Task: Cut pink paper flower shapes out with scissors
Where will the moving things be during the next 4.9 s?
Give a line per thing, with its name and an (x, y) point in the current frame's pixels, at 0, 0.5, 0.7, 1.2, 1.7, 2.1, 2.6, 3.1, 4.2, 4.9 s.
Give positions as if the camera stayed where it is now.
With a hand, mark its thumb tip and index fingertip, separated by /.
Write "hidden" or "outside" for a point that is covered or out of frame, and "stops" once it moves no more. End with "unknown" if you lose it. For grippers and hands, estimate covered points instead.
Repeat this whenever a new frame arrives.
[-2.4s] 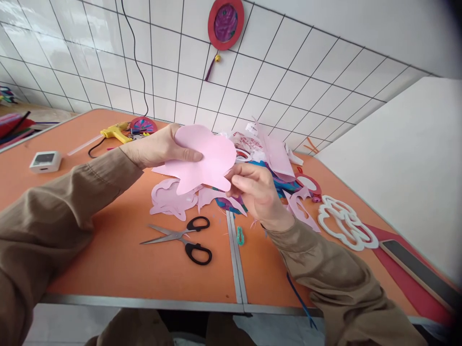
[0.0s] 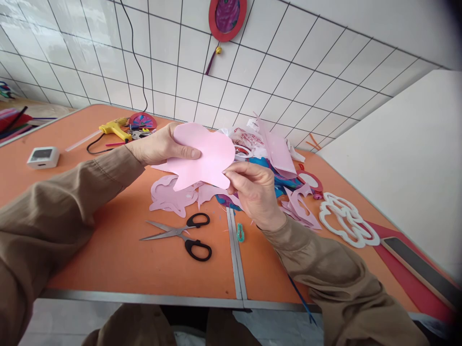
pink paper flower cutout: (203, 156) (202, 158) (203, 160) (201, 168) (207, 173) (218, 160) (214, 162) (213, 167) (212, 177) (214, 166)
left hand: (203, 158)/(206, 149) (201, 159)/(203, 152) (203, 163)/(202, 154) (204, 170)/(196, 168) (213, 175)/(202, 173) (206, 154)/(213, 170) (220, 179)/(216, 185) (219, 181)/(212, 192) (219, 184)/(213, 199) (217, 176)/(208, 195)
right hand: (223, 173)/(220, 176) (220, 174)/(219, 181) (217, 178)/(218, 185) (217, 184)/(215, 188) (223, 176)/(238, 184) (231, 164)/(243, 174) (226, 167)/(235, 178) (225, 166)/(235, 179) (225, 166)/(233, 182) (235, 157)/(239, 177)

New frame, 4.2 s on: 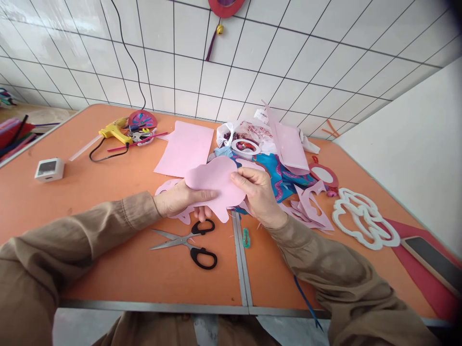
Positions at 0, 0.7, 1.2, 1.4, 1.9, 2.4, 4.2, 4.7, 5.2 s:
pink paper flower cutout: (216, 185) (217, 174) (215, 177) (207, 161) (209, 156) (211, 159) (181, 117) (201, 132) (204, 137)
black-handled scissors: (185, 240) (185, 240) (185, 240) (185, 240) (185, 240) (185, 240) (246, 174) (232, 170) (230, 170)
left hand: (223, 194)/(217, 208) (221, 187)/(212, 203) (219, 188)/(216, 202) (212, 171)/(212, 185) (215, 166)/(211, 181) (215, 170)/(213, 184) (190, 130)/(188, 147) (212, 145)/(205, 165) (214, 150)/(207, 162)
right hand: (229, 173)/(238, 188) (240, 164)/(244, 184) (233, 169)/(239, 183) (243, 162)/(238, 175) (226, 179)/(225, 186) (229, 178)/(227, 185) (279, 214)/(230, 195) (235, 205)/(221, 187) (239, 206)/(222, 190)

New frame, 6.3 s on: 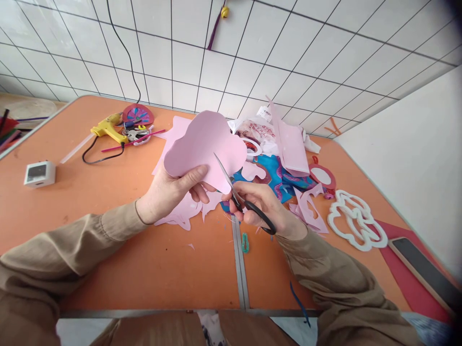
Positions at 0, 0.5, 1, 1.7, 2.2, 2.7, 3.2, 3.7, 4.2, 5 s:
pink paper flower cutout: (206, 148) (201, 148) (209, 166) (194, 142) (207, 164) (220, 186) (224, 198) (222, 198) stops
black-handled scissors: (232, 187) (230, 197) (225, 201) (226, 226) (204, 244) (202, 237) stops
left hand: (216, 166)/(210, 178) (204, 162)/(193, 179) (211, 177)/(203, 182) (201, 156)/(192, 167) (210, 175)/(202, 190) (220, 198)/(210, 212) (225, 208)/(214, 224) (224, 208)/(216, 212) (220, 184)/(215, 182) (214, 176)/(210, 184)
right hand: (241, 220)/(223, 202) (246, 226)/(233, 213) (230, 228)/(226, 217) (242, 243)/(222, 229) (223, 244)/(213, 237) (235, 180)/(237, 195) (239, 182)/(258, 200) (238, 182)/(258, 199) (236, 184)/(256, 201) (234, 183)/(254, 200)

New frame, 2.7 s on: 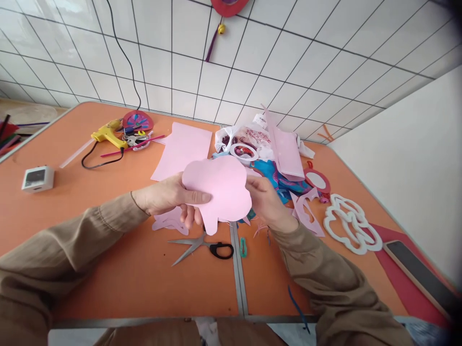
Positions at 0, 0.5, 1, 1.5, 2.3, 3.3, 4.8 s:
pink paper flower cutout: (218, 190) (222, 202) (220, 202) (219, 206) (218, 204) (217, 192) (216, 196)
left hand: (218, 202)/(208, 216) (223, 212)/(212, 228) (222, 212)/(215, 216) (218, 188)/(214, 187) (212, 181)/(209, 188) unknown
right hand: (233, 185)/(234, 199) (236, 186)/(255, 204) (235, 187)/(255, 203) (234, 188)/(253, 205) (231, 188)/(252, 205) (229, 193)/(246, 205) (230, 189)/(240, 205)

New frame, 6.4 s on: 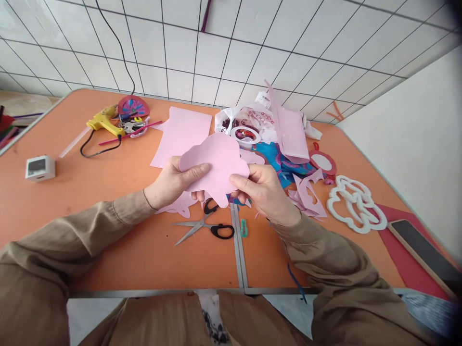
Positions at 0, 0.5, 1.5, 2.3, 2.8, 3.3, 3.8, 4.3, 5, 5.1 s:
pink paper flower cutout: (214, 167) (218, 162) (227, 153) (227, 153) (222, 158) (211, 172) (210, 173) (212, 179) stops
left hand: (215, 166)/(207, 185) (210, 159)/(209, 189) (202, 165)/(206, 188) (206, 163)/(206, 185) (209, 164)/(209, 191) (213, 176)/(214, 198) (214, 176)/(215, 195) (219, 184)/(211, 202) (216, 180)/(211, 202) (214, 178)/(211, 198)
right hand: (226, 176)/(234, 189) (230, 173)/(238, 187) (235, 163)/(244, 181) (237, 166)/(245, 181) (234, 170)/(243, 185) (226, 179)/(233, 192) (228, 176)/(234, 189) (227, 172)/(245, 188) (230, 168)/(245, 186) (232, 167)/(247, 185)

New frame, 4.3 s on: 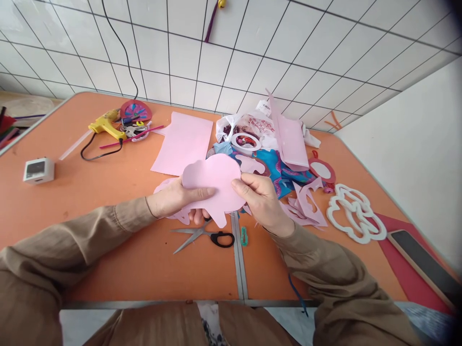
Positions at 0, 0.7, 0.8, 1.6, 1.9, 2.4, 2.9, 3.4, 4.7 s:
pink paper flower cutout: (214, 186) (215, 186) (217, 186) (222, 187) (222, 188) (223, 184) (225, 177) (225, 176) (215, 171)
left hand: (220, 191)/(212, 209) (218, 188)/(212, 210) (216, 186)/(212, 206) (194, 208)/(216, 158) (195, 200)/(213, 159) (202, 196)/(216, 157) (210, 175)/(202, 195) (222, 185)/(209, 205) (218, 184)/(210, 194)
right hand: (229, 180)/(246, 196) (232, 175)/(247, 194) (234, 175)/(249, 193) (238, 174)/(250, 192) (238, 173)/(252, 192) (238, 172)/(252, 191) (244, 169)/(256, 186) (242, 167)/(257, 188) (242, 167)/(237, 183)

